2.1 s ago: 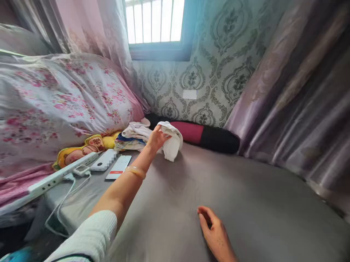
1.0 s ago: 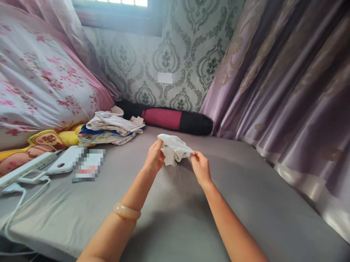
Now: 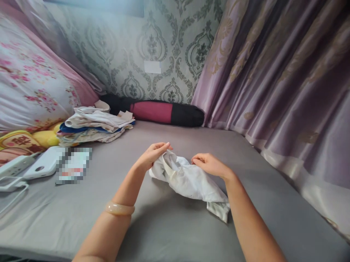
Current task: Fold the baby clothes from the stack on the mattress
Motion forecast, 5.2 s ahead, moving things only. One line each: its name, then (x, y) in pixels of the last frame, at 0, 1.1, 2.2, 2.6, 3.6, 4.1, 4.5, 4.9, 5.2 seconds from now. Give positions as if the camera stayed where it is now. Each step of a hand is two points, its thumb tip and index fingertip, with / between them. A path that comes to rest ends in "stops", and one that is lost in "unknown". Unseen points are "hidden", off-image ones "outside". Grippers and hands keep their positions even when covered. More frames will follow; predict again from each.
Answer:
white baby shirt with bear print: (189, 179) (184, 181) (189, 153) (179, 157) (189, 136) (178, 136) (175, 156) (172, 192) (173, 187)
left hand: (172, 144)/(172, 150) (163, 157)/(166, 150) (165, 129)/(164, 131) (149, 121)/(148, 123) (159, 103)/(158, 105) (155, 102)/(157, 104) (131, 106)/(137, 105) (151, 130)/(153, 132) (159, 145)/(161, 147)
right hand: (193, 161)/(191, 165) (187, 167)/(186, 173) (221, 135)/(215, 136) (217, 131)/(212, 133) (210, 112)/(209, 114) (216, 109)/(210, 112) (235, 123)/(226, 126) (208, 134)/(205, 136) (197, 149)/(195, 151)

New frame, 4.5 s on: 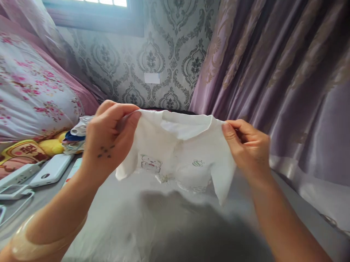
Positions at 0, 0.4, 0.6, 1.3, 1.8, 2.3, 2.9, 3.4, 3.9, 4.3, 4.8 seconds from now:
white baby shirt with bear print: (176, 154) (174, 191) (175, 189) (175, 191) (175, 183) (176, 183) (175, 179) stops
left hand: (139, 114)/(143, 113) (154, 134)/(155, 136) (160, 149)/(162, 151) (161, 153)/(162, 154) (163, 150)/(164, 151) (168, 150)/(166, 150) (155, 155)/(151, 158) (140, 162)/(137, 166) (134, 156)/(130, 159) (132, 156)/(131, 156) (131, 153)/(132, 152)
right hand: (224, 125)/(219, 128) (204, 137)/(203, 139) (196, 152)/(194, 154) (192, 156)/(191, 157) (193, 154)/(191, 154) (188, 153)/(188, 152) (207, 162)/(206, 166) (219, 180)/(219, 181) (222, 165)/(226, 170) (225, 173)/(225, 174) (228, 168)/(226, 167)

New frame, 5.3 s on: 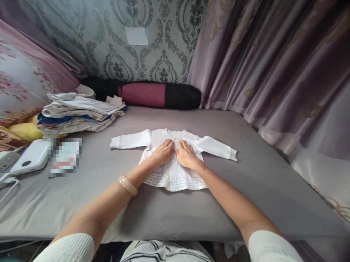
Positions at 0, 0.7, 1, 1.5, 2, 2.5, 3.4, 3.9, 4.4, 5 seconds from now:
left hand: (173, 148)/(175, 143) (170, 135)/(165, 129) (169, 135)/(165, 129) (169, 146)/(166, 143) (165, 180)/(172, 172) (161, 184)/(168, 180) (144, 162)/(143, 162) (144, 159)/(139, 168) (140, 163)/(139, 162) (175, 168)/(178, 158)
right hand: (177, 148)/(178, 141) (180, 136)/(185, 131) (180, 136)/(185, 130) (177, 147)/(179, 138) (173, 185)/(172, 167) (179, 179)/(174, 181) (196, 165)/(193, 169) (202, 163)/(204, 171) (205, 168)/(206, 169) (181, 167)/(182, 156)

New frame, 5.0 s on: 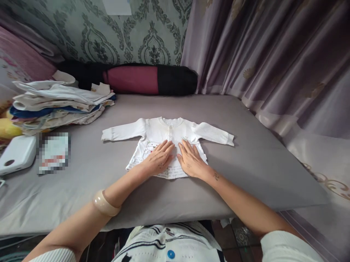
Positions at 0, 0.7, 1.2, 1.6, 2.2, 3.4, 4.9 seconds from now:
left hand: (172, 157)/(175, 147) (174, 156)/(165, 142) (176, 155)/(179, 148) (189, 142)/(193, 136) (192, 128)/(193, 125) (231, 139)/(228, 137) (157, 124)/(155, 123)
right hand: (178, 155)/(179, 144) (177, 153)/(178, 142) (192, 154)/(185, 150) (197, 152)/(193, 149) (198, 152)/(194, 152) (205, 155)/(204, 155) (192, 162)/(187, 156)

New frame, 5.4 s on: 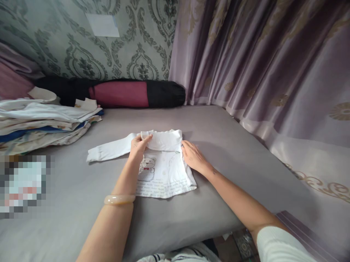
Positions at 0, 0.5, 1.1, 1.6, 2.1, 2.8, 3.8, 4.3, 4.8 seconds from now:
left hand: (153, 136)/(150, 137) (145, 137)/(143, 140) (149, 134)/(148, 135) (152, 130)/(151, 131) (171, 122)/(169, 124) (175, 123)/(171, 124) (155, 140)/(151, 144) (154, 138)/(152, 144) (153, 141)/(151, 132)
right hand: (183, 148)/(179, 144) (174, 150)/(178, 140) (169, 152)/(171, 139) (191, 156)/(187, 144) (200, 160)/(195, 152) (190, 167)/(187, 171) (185, 136)/(185, 138) (187, 136)/(187, 136) (188, 136)/(186, 134)

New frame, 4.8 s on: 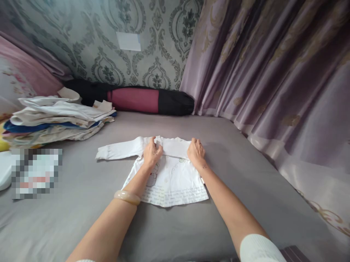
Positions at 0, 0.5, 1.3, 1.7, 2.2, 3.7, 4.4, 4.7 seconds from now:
left hand: (159, 146)/(157, 138) (158, 145)/(163, 140) (167, 150)/(170, 145) (169, 150)/(170, 146) (168, 149)/(169, 144) (169, 151)/(169, 146) (170, 150)/(169, 145) (168, 161)/(165, 150)
right hand: (193, 145)/(192, 143) (169, 151)/(172, 143) (172, 151)/(174, 143) (186, 151)/(189, 143) (177, 151)/(178, 141) (174, 145)/(176, 138) (178, 157)/(179, 148) (175, 171)/(176, 158)

